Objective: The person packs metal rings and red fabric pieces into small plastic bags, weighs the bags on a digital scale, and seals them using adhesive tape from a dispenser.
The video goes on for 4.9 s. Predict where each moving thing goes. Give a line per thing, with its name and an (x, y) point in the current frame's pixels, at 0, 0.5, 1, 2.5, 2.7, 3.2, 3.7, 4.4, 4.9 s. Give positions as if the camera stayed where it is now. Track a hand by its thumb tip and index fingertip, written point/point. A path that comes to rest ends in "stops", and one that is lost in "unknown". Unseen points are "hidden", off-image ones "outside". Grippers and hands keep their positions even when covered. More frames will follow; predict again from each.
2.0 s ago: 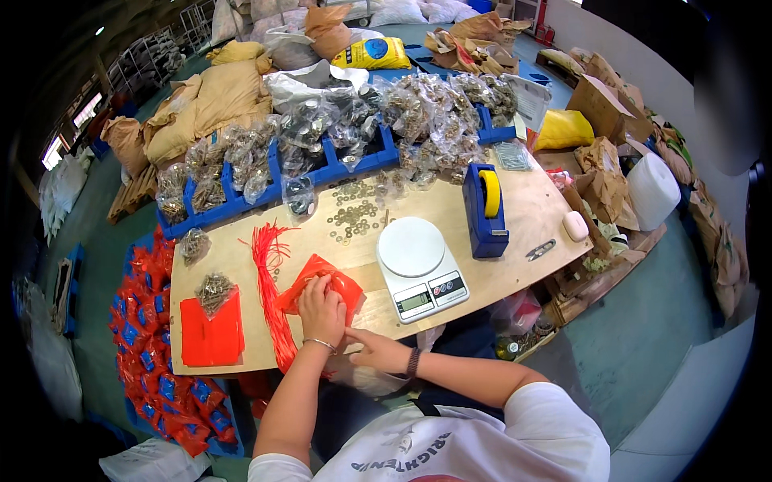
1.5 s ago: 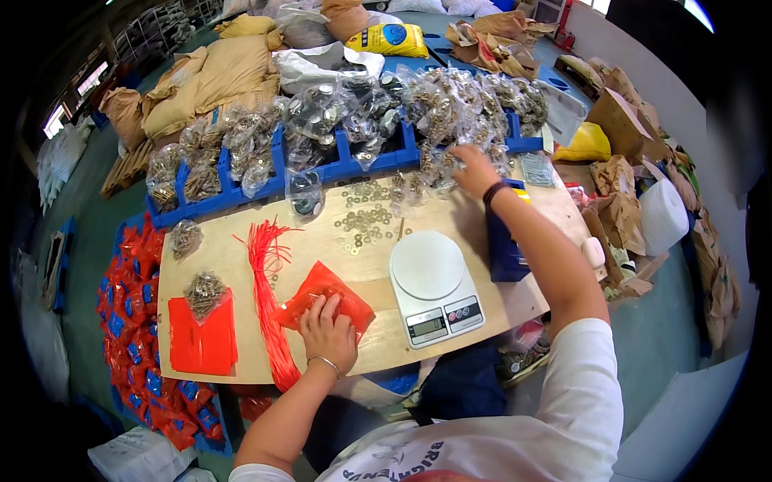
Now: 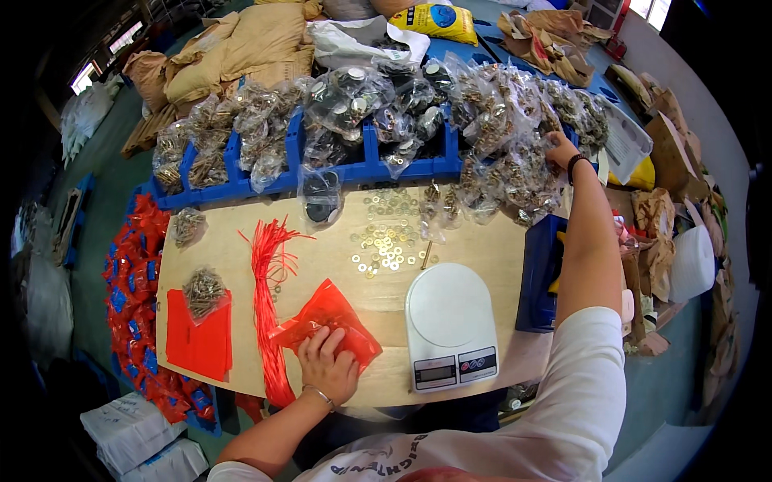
red plastic bag: (327, 323) (329, 321) (331, 319) (331, 318) (329, 319) (333, 330) (328, 338) (321, 326) (324, 326)
clear bag of metal parts: hidden (563, 148) (538, 180) (454, 300) stops
small clear packet of metal hardware: hidden hidden hidden (519, 327) (517, 329) (491, 370) (361, 376) hidden hidden
left hand: (353, 364)/(348, 361) (356, 359)/(351, 356) (360, 353)/(354, 349) (360, 346)/(356, 340) (358, 345)/(354, 340) (364, 369)/(357, 364) (343, 375)/(338, 373) (329, 376)/(327, 373) (344, 366)/(334, 366)
right hand: (545, 154)/(545, 138) (569, 152)/(565, 140) (545, 186)/(531, 176) (518, 339)/(521, 329) (518, 336)/(522, 325) (495, 377)/(494, 359) (364, 385)/(353, 360) (335, 365)/(329, 353) (375, 359)/(373, 347)

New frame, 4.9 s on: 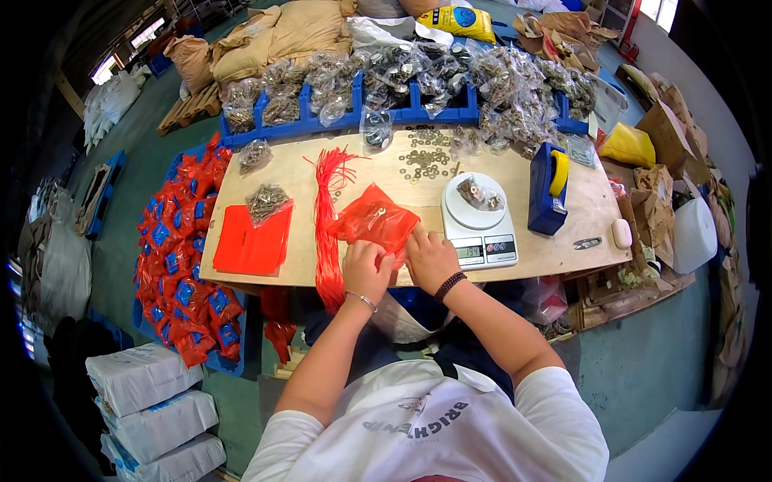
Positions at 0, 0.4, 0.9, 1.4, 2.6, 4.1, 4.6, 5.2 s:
red plastic bag: (375, 222) (373, 221) (365, 220) (370, 223) (386, 237) (389, 219) (386, 219) (391, 227)
left hand: (388, 258)/(381, 257) (372, 261)/(368, 254) (367, 255)/(363, 250) (368, 257)/(371, 249) (370, 278)/(371, 267) (389, 249)/(385, 248) (404, 256)/(402, 251) (411, 260)/(408, 256)
right hand: (415, 256)/(413, 244) (409, 262)/(406, 256) (393, 244)/(388, 225) (406, 237)/(402, 231) (474, 212)/(472, 193) (380, 266)/(383, 267) (427, 256)/(418, 250) (370, 156)/(368, 136)

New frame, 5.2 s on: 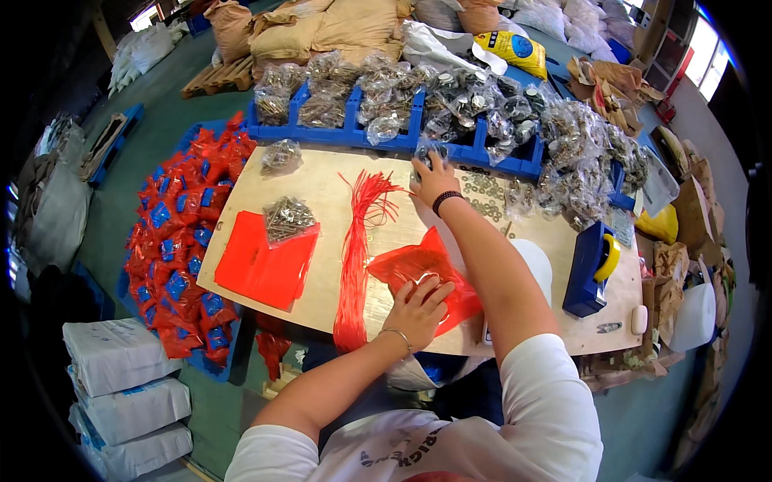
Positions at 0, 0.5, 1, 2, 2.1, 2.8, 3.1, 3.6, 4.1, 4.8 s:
clear bag of black discs: (428, 157) (449, 212) (527, 270) (527, 270) (527, 270) (522, 264) (519, 266) (457, 333) (456, 309) (444, 298)
right hand: (416, 187)/(417, 164) (454, 223)/(449, 204) (538, 304)/(549, 280) (572, 311)/(564, 320) (571, 311)/(563, 319) (518, 291)/(528, 258) (525, 277)/(528, 258) (469, 333)/(475, 315) (467, 307)/(474, 306) (420, 307)/(422, 291)

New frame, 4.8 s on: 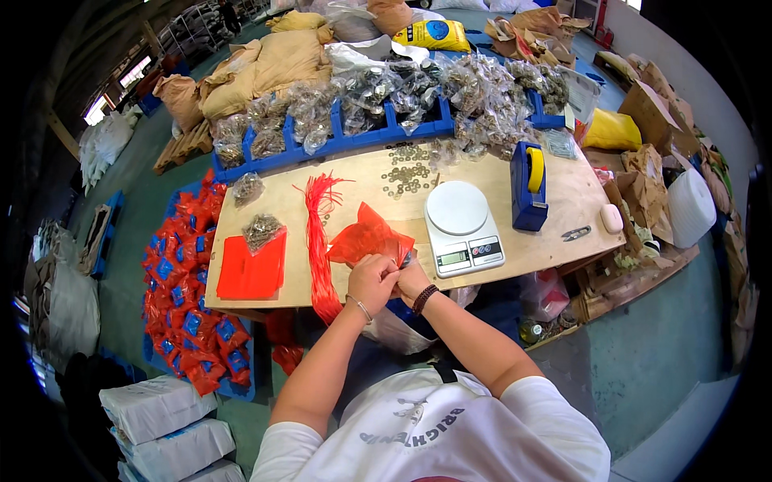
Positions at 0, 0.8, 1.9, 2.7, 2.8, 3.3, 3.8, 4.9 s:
red plastic bag: (370, 240) (371, 237) (374, 250) (375, 248) (381, 244) (374, 251) (384, 248) (384, 248)
clear bag of black discs: (402, 255) (367, 240) (372, 251) (368, 253) (368, 253) (371, 250) hidden hidden
left hand: (396, 273)/(391, 274) (354, 243)/(350, 244) (344, 237)/(346, 230) (357, 239)/(355, 230) (360, 238)/(359, 229) (352, 256)/(353, 227) (378, 258)/(374, 240) (344, 237)/(348, 242)
right hand: (384, 270)/(383, 256) (379, 280)/(376, 263) (404, 264)/(406, 247) (385, 262)/(378, 248) (380, 261)/(376, 252) (388, 265)/(387, 243) (397, 269)/(397, 248) (411, 219)/(410, 222)

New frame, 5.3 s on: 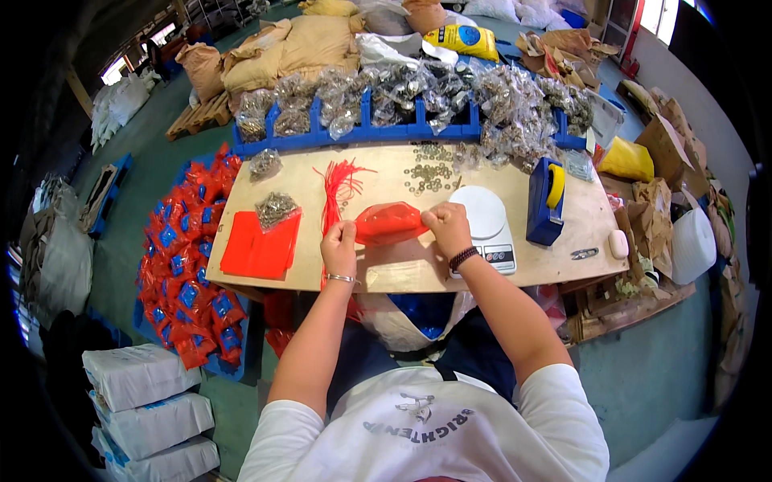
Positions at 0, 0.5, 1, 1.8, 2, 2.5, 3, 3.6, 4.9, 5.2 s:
red plastic bag: (390, 224) (391, 243) (393, 241) (394, 240) (393, 240) (392, 243) (392, 240) (395, 240) (396, 241) (391, 237)
strip of clear tape: hidden hidden hidden hidden hidden hidden hidden (558, 218) (476, 268) (410, 255)
left hand: (350, 222)/(354, 225) (357, 257)/(359, 258) (383, 263)/(373, 262) (387, 260)/(378, 263) (389, 261)/(378, 265) (390, 257)/(371, 263) stops
right hand: (423, 217)/(429, 220) (423, 255)/(430, 259) (428, 258)/(435, 259) (428, 258)/(438, 260) (430, 258)/(440, 259) (430, 256)/(436, 257) (433, 254)/(442, 252) (561, 219)/(561, 220) (471, 267)/(474, 267) (412, 259)/(419, 257)

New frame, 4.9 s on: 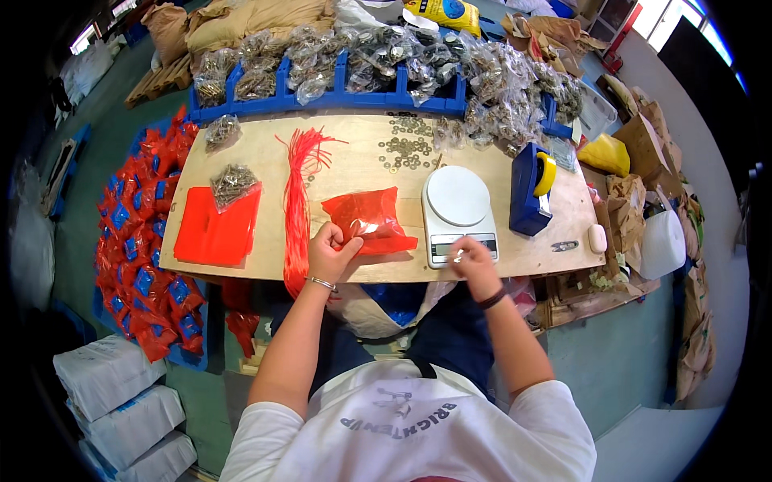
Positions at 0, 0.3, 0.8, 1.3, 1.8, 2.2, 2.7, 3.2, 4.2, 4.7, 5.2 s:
strip of clear tape: (456, 255) (384, 239) (418, 234) hidden hidden hidden hidden hidden hidden hidden hidden
strip of clear tape: hidden hidden hidden hidden hidden (548, 207) (545, 210) (522, 251) (408, 244) (362, 238) (365, 241)
right hand: (451, 254)/(453, 254) (387, 243)/(395, 241) (423, 236)/(428, 223) (371, 218)/(376, 189) (489, 209)/(489, 194) (552, 208)/(551, 209) (547, 206)/(546, 208) (544, 237)/(537, 236) (417, 245)/(425, 242) (373, 236)/(384, 224) (390, 237)/(387, 227)

